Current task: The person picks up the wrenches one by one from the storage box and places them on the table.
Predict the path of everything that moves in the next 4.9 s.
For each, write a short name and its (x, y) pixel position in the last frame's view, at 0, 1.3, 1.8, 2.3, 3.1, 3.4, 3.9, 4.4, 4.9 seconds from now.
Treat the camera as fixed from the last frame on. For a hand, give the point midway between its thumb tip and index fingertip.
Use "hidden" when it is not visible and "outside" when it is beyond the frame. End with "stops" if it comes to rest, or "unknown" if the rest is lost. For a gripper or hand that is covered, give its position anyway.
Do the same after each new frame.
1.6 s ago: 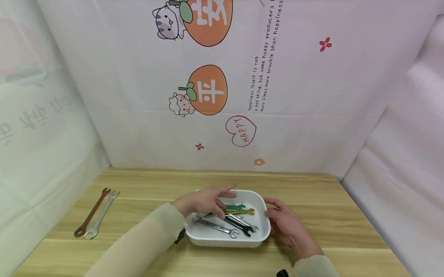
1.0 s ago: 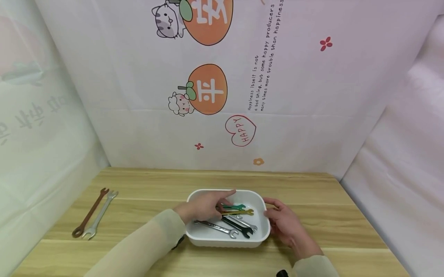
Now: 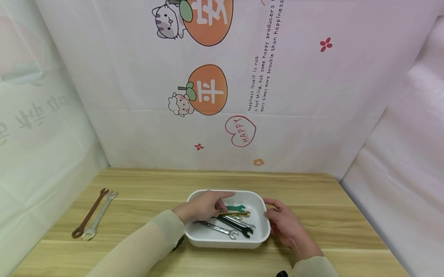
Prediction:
gold combination wrench: (228, 214) (213, 191) (196, 187) (162, 197) (125, 219) (120, 217) (117, 217) (118, 217) (113, 217)
left hand: (230, 204) (219, 186) (201, 182) (167, 189) (130, 213) (125, 211) (123, 212) (125, 202) (120, 200)

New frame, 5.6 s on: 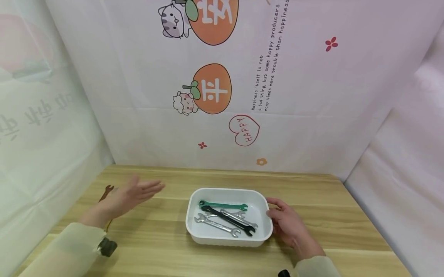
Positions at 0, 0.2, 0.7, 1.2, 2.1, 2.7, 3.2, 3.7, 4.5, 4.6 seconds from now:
green combination wrench: (223, 205) (223, 205) (223, 205) (223, 205) (221, 209) (219, 208) (220, 199) (215, 192) (192, 191) (185, 191)
left hand: (154, 179) (177, 182) (224, 188) (230, 195) (225, 207) (226, 205) (229, 194) (222, 185) (197, 183) (189, 183)

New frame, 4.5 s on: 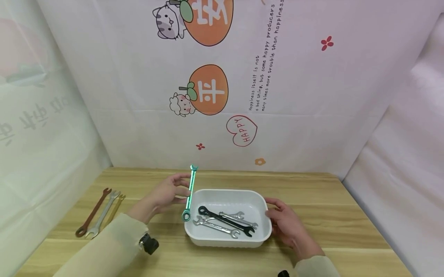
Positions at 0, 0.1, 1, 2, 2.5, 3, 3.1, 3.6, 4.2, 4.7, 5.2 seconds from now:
green combination wrench: (190, 192) (183, 193) (131, 214) (126, 220) (122, 220) (116, 220) stops
left hand: (195, 185) (187, 185) (137, 205) (134, 207) (125, 199) (119, 198) (123, 195) (171, 183) (223, 199) (233, 197) (237, 201)

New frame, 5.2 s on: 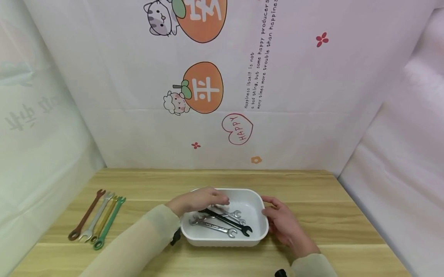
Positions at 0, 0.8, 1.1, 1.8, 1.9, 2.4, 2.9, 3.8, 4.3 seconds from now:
small silver combination wrench: (229, 214) (225, 217) (222, 212) (223, 195) (222, 193) (213, 190) (177, 194) (127, 226) (125, 225)
left hand: (233, 200) (229, 209) (228, 208) (231, 190) (230, 188) (219, 184) (182, 187) (132, 214) (131, 216)

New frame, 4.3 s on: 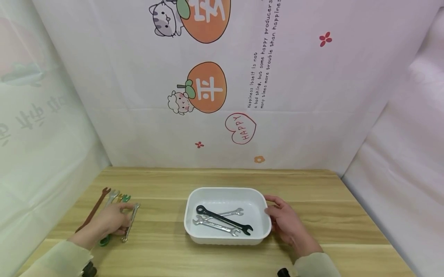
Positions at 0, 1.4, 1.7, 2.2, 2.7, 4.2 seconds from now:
small silver combination wrench: (130, 222) (122, 218) stops
left hand: (135, 214) (126, 200) (148, 194) (206, 201) (230, 215) (225, 220)

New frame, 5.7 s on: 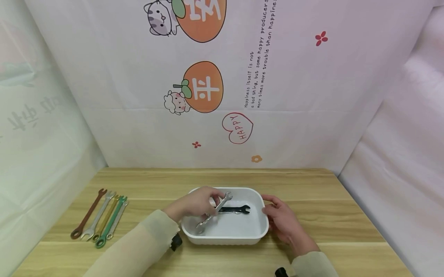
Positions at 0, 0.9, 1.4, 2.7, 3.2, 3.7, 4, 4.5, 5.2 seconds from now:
silver double open-end wrench: (214, 212) (190, 191) (155, 207) (147, 222) (133, 222) (124, 223) stops
left hand: (225, 207) (198, 182) (164, 197) (151, 197) (135, 202) (126, 201) (132, 193) (197, 190) (223, 202)

